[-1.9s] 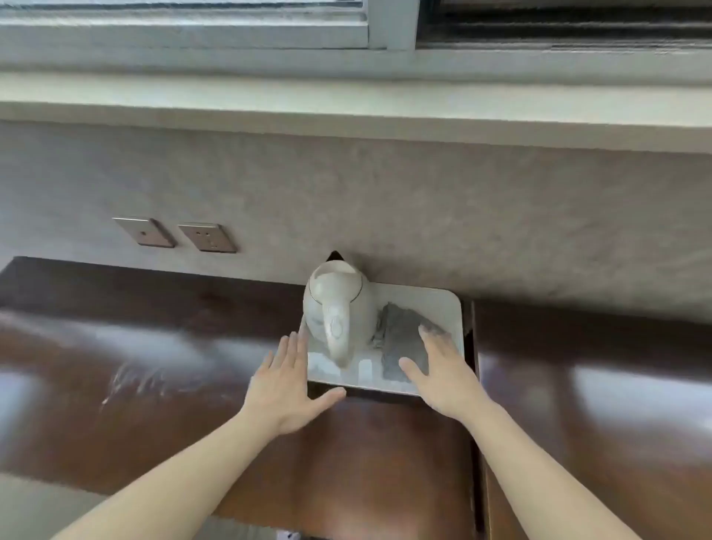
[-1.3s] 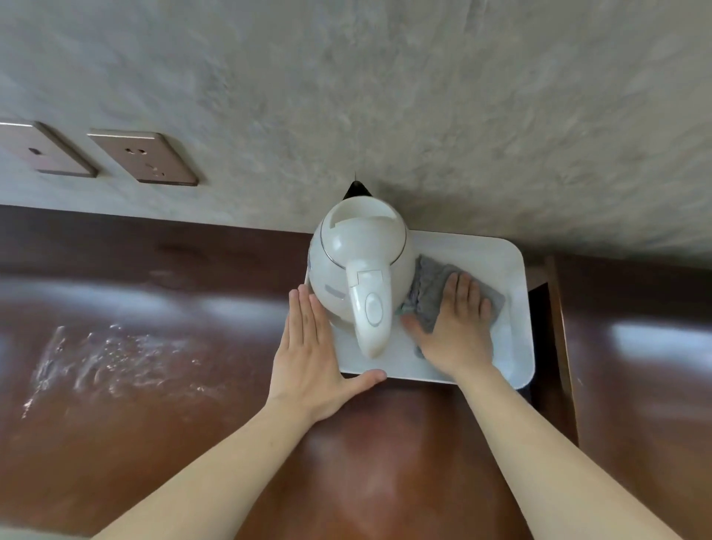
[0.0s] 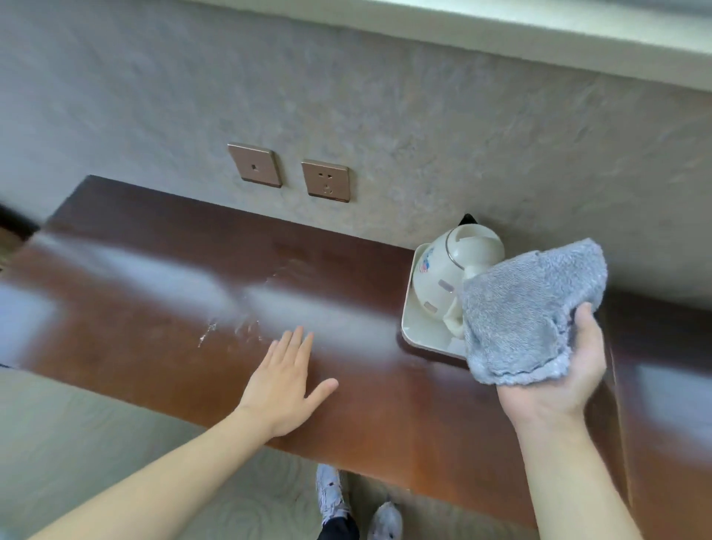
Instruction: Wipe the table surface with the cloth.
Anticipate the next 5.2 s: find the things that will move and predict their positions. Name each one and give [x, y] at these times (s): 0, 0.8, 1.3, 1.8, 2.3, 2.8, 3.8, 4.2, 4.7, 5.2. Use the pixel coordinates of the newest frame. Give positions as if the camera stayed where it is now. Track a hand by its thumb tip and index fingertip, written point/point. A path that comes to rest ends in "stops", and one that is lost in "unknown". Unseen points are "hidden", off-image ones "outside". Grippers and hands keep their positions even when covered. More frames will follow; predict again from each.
gray cleaning cloth: [532, 312] [336, 354] [353, 327] [285, 340] [316, 256] [300, 294] [294, 266] [292, 255] [255, 359] [282, 256]
left hand: [334, 378]/[307, 329] [193, 371]/[178, 321] [201, 356]/[201, 303] [203, 354]/[199, 302] [202, 356]/[201, 302] [199, 352]/[199, 299] stops
right hand: [575, 303]/[542, 274] [357, 334]/[343, 332] [348, 329]/[341, 339] [272, 340]/[295, 316] [303, 252]/[322, 235] [296, 298]/[302, 270] [278, 266]/[298, 243] [277, 255]/[288, 233] [243, 364]/[265, 332] [268, 256]/[284, 234]

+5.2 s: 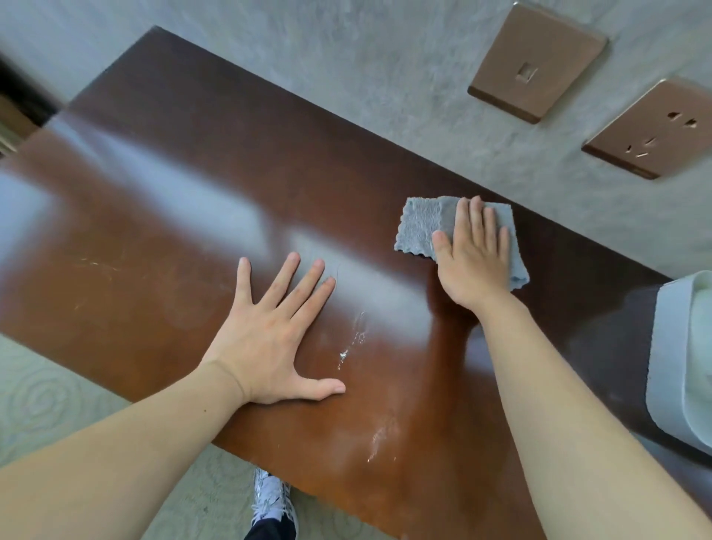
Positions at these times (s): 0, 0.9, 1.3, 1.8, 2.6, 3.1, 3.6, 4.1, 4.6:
gray cleaning cloth: [463, 237] [480, 390] [383, 461] [414, 273] [390, 388] [411, 254] [363, 210] [464, 238] [355, 170]
left hand: [344, 381]/[323, 282] [344, 380]/[324, 279] [301, 360]/[307, 280] [302, 355]/[307, 280] [304, 354]/[307, 279] [301, 360]/[304, 282] [301, 362]/[305, 282] [298, 366]/[304, 286] [298, 369]/[305, 287]
right hand: [442, 232]/[468, 201] [470, 379]/[458, 341] [355, 459]/[388, 402] [381, 268]/[409, 229] [347, 392]/[382, 343] [378, 246]/[411, 213] [339, 218]/[342, 181] [435, 218]/[483, 210] [326, 174]/[342, 138]

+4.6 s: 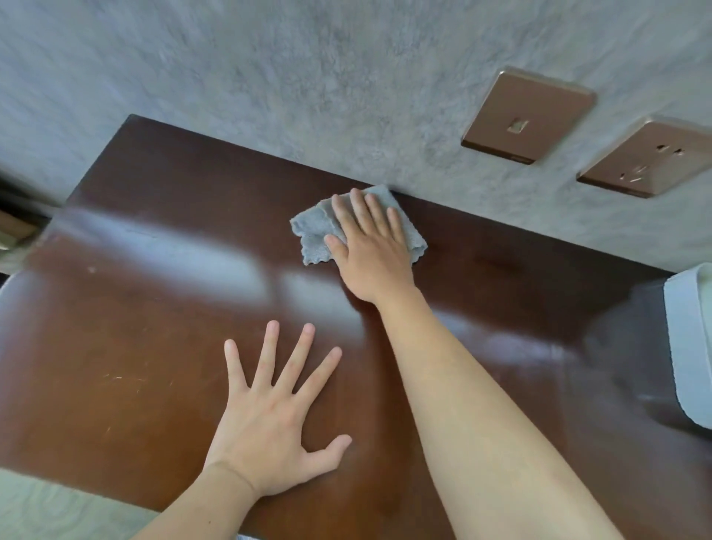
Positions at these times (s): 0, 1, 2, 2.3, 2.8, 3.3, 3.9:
gray cleaning cloth: [358, 226] [445, 294] [432, 446] [437, 500] [441, 336] [407, 393] [402, 471]
left hand: [344, 442]/[332, 354] [344, 436]/[329, 352] [350, 429]/[300, 336] [348, 427]/[305, 336] [348, 423]/[305, 337] [331, 399]/[310, 334] [331, 398]/[303, 333]
right hand: [332, 235]/[340, 197] [417, 294]/[433, 258] [402, 437]/[430, 393] [401, 488]/[431, 436] [414, 338]/[430, 296] [368, 400]/[382, 351] [364, 478]/[387, 424]

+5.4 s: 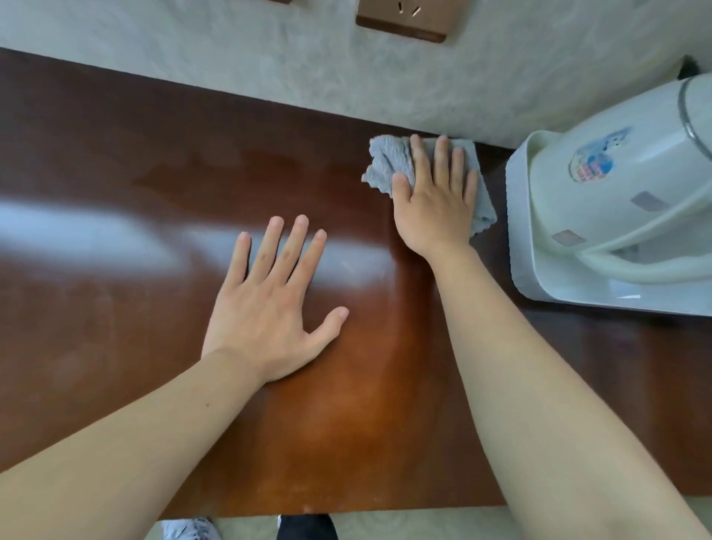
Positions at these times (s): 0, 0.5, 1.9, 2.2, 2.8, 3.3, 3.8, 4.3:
gray cleaning cloth: [432, 180] [460, 407] [396, 169] [462, 179] [371, 160] [432, 346] [428, 174] [422, 373]
right hand: [404, 177]/[421, 141] [426, 407]/[448, 362] [363, 172]/[373, 133] [440, 184]/[454, 149] [344, 176]/[348, 133] [404, 357]/[419, 312] [403, 185]/[411, 148] [393, 392]/[396, 341]

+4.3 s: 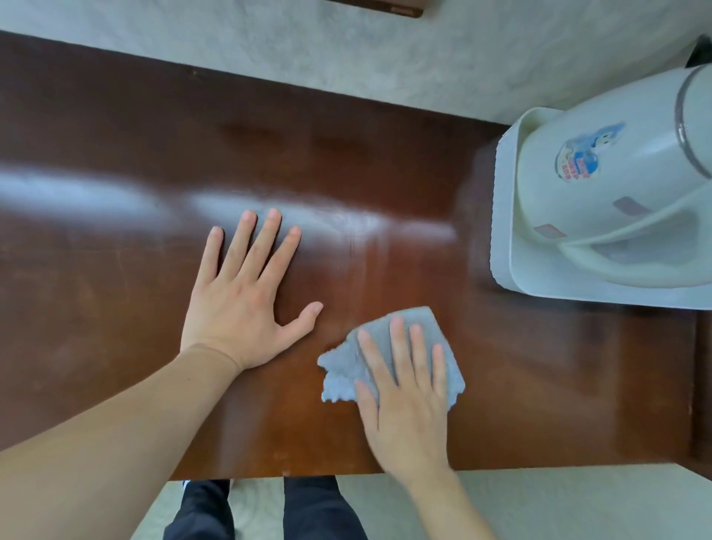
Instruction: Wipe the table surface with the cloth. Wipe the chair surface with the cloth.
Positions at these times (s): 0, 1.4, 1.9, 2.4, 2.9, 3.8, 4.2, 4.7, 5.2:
gray cleaning cloth: [393, 360] [397, 264] [379, 291] [357, 535] outside outside outside outside outside
left hand: [311, 299]/[287, 226] [313, 299]/[281, 217] [303, 290]/[277, 219] [262, 511]/[222, 439] unknown
right hand: [366, 375]/[370, 329] [370, 269]/[383, 222] [360, 306]/[350, 264] [366, 523]/[333, 523] unknown

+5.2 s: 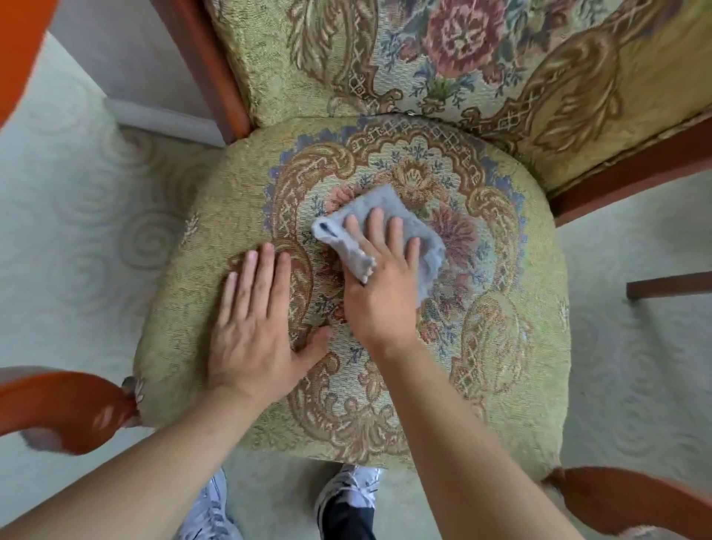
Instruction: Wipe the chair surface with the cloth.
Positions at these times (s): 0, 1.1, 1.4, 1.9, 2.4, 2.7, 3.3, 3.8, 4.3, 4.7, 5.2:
gray cleaning cloth: [382, 242] [341, 258] [507, 286] [424, 268] [509, 234] [454, 221] [434, 201] [416, 314] [448, 188] [448, 318] [646, 189]
left hand: [324, 328]/[278, 256] [322, 328]/[274, 256] [326, 321]/[278, 253] [323, 323]/[278, 254] [322, 321]/[277, 254] [323, 319]/[278, 253] [324, 321]/[277, 255] [320, 325]/[277, 255] [324, 322]/[280, 257] [323, 325]/[279, 257] [450, 186]/[376, 105]
right hand: [355, 269]/[352, 213] [329, 292]/[312, 235] [496, 316]/[502, 259] [374, 274]/[415, 229] [488, 214]/[530, 200] [413, 215]/[444, 178] [402, 192]/[422, 157] [385, 345]/[385, 296] [415, 188]/[434, 155] [411, 345]/[422, 301] [679, 159]/[654, 236]

